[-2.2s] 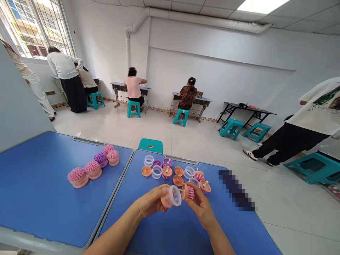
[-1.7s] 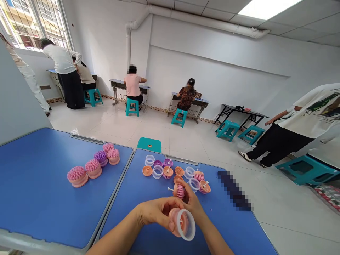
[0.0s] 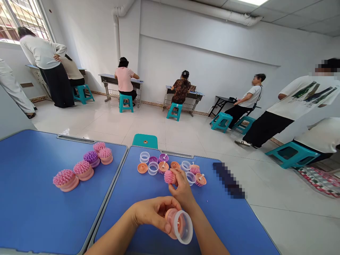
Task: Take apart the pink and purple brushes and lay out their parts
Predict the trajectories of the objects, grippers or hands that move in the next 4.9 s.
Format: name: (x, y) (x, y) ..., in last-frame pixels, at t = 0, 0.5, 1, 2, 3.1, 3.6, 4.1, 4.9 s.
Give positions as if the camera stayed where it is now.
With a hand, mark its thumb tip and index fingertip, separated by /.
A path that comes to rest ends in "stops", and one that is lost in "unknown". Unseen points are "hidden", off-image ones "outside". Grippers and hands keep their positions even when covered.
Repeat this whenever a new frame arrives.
clear plastic brush body: (182, 227) (166, 192) (160, 180) (181, 195) (180, 197) (179, 196) (178, 196) (180, 190)
peach round brush cap: (172, 222) (165, 196) (158, 182) (174, 193) (173, 195) (173, 196) (172, 195) (164, 185)
left hand: (168, 236)/(179, 214) (157, 204)/(166, 188) (154, 187)/(159, 173) (173, 205)/(177, 184) (177, 194)/(176, 200) (178, 202)/(174, 188) (174, 189)/(173, 199) (163, 177)/(166, 183)
right hand: (172, 184)/(168, 169) (167, 185)/(161, 170) (164, 184)/(163, 173) (184, 191)/(177, 188) (180, 206)/(180, 195) (184, 195)/(176, 187) (181, 205)/(179, 198) (182, 200)/(186, 190)

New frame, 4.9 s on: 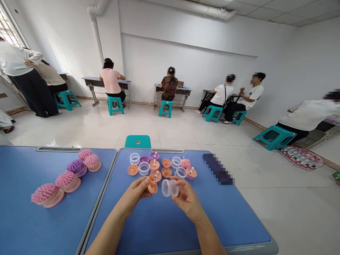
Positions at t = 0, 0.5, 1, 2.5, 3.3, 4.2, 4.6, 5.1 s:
clear plastic brush body: (169, 188) (162, 190) (148, 184) (144, 181) hidden (144, 182) stops
peach round brush cap: (152, 186) (129, 167) (124, 166) (125, 167) (144, 180) (128, 183) (132, 182) (131, 183)
left hand: (150, 177)/(155, 183) (125, 165)/(129, 163) (119, 166)/(123, 163) (120, 165)/(124, 162) (144, 187)/(145, 170) (128, 185)/(129, 177) (131, 189)/(131, 175) (100, 177)/(101, 170)
right hand: (172, 197)/(175, 186) (163, 198)/(163, 183) (147, 188)/(145, 175) (143, 179)/(142, 175) (150, 184)/(146, 175) (156, 178)/(151, 174) (156, 178)/(151, 175) (155, 182)/(153, 177)

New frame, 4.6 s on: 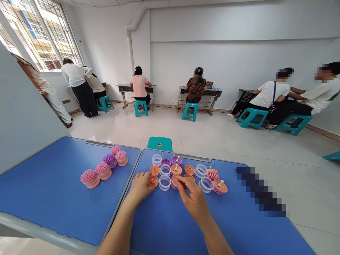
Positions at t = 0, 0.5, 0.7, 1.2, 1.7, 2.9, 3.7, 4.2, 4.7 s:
pink bristle brush head: (89, 176) (89, 176) (89, 176) (87, 180) (85, 181) (199, 197) stops
clear plastic brush body: hidden hidden hidden hidden (86, 190) (192, 201) (191, 203) (195, 205) (194, 204)
peach round brush cap: (93, 184) (93, 184) hidden hidden hidden (188, 203) (186, 204) (191, 208) (190, 207)
left hand: (152, 188)/(152, 174) (127, 171)/(129, 164) (96, 174)/(81, 168) (97, 179)/(74, 176) (98, 179)/(88, 176) (195, 209)/(193, 195) (196, 211)/(195, 200) (204, 216)/(201, 201) (202, 213)/(199, 199)
right hand: (178, 182)/(173, 178) (177, 186)/(175, 181) (176, 186)/(174, 180) (177, 186)/(175, 181) (177, 185)/(174, 182) (195, 201)/(194, 184) (195, 204)/(194, 194) (204, 215)/(201, 185) (200, 211)/(198, 181)

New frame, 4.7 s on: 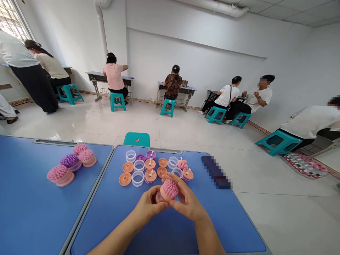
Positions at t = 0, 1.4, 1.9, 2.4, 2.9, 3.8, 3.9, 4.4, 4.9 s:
pink bristle brush head: (169, 189) (171, 195) (171, 195) (190, 184) (197, 191) (191, 186) stops
clear plastic brush body: (164, 196) (163, 201) (164, 198) (162, 197) (162, 197) (163, 197) (163, 197) (170, 195) (170, 200)
peach round brush cap: (160, 199) (158, 206) (158, 202) (155, 201) (155, 201) (155, 201) (155, 201) (162, 196) (163, 200)
left hand: (170, 203)/(169, 190) (161, 190)/(168, 203) (162, 188)/(165, 200) (159, 185)/(163, 199) (159, 185)/(162, 198) (160, 186)/(162, 198) (160, 186)/(163, 198) (168, 202)/(166, 187) (166, 193)/(167, 204)
right hand: (168, 202)/(168, 174) (175, 197)/(170, 178) (168, 203)/(164, 189) (185, 192)/(185, 177) (191, 189)/(192, 182) (189, 190)/(194, 191) (196, 187)/(200, 189) (174, 195)/(171, 185) (171, 211)/(168, 191)

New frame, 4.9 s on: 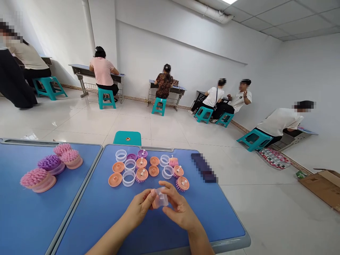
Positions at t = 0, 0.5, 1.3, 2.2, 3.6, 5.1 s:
clear plastic brush body: (161, 198) (163, 195) (169, 187) stops
peach round brush cap: (155, 199) (152, 199) (151, 196) (151, 197) (158, 188) (155, 184)
clear brush body with peach cap: (45, 186) (45, 186) (45, 186) (45, 186) (45, 186) (36, 192)
left hand: (157, 191)/(158, 203) (155, 187)/(156, 200) (152, 186)/(156, 190) (153, 187)/(157, 190) (151, 200)/(155, 193) (47, 185)/(6, 181)
right hand: (163, 209)/(160, 189) (163, 204)/(161, 189) (168, 190)/(171, 175) (171, 188)/(171, 179) (154, 203)/(151, 195) (159, 207)/(151, 204)

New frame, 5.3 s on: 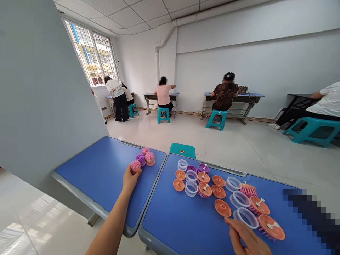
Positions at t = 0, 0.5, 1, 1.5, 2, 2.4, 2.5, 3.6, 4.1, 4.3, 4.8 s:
pink bristle brush head: (135, 166) (184, 196) (230, 224) (234, 227) (230, 225) (230, 227) (231, 228) (228, 226) (227, 225) (224, 222) (231, 221)
clear brush body with peach cap: (136, 172) (178, 205) (215, 219) (217, 220) (212, 218) (213, 220) (213, 220) (213, 219) (212, 217) (211, 215) (206, 208)
left hand: (140, 169)/(134, 162) (183, 206)/(181, 188) (219, 224)/(221, 216) (218, 227)/(220, 212) (216, 216)/(213, 213) (219, 222)/(214, 216) (218, 220)/(214, 216) (214, 211)/(212, 216) (212, 204)/(208, 216) (210, 203)/(206, 214) (204, 195)/(203, 208)
right hand: (233, 227)/(223, 221) (228, 225)/(220, 217) (230, 230)/(223, 208) (231, 232)/(222, 211) (226, 239)/(221, 213) (226, 232)/(218, 213) (225, 235)/(220, 215) (227, 229)/(216, 209) (223, 234)/(217, 217) (220, 232)/(217, 213) (224, 229)/(222, 206)

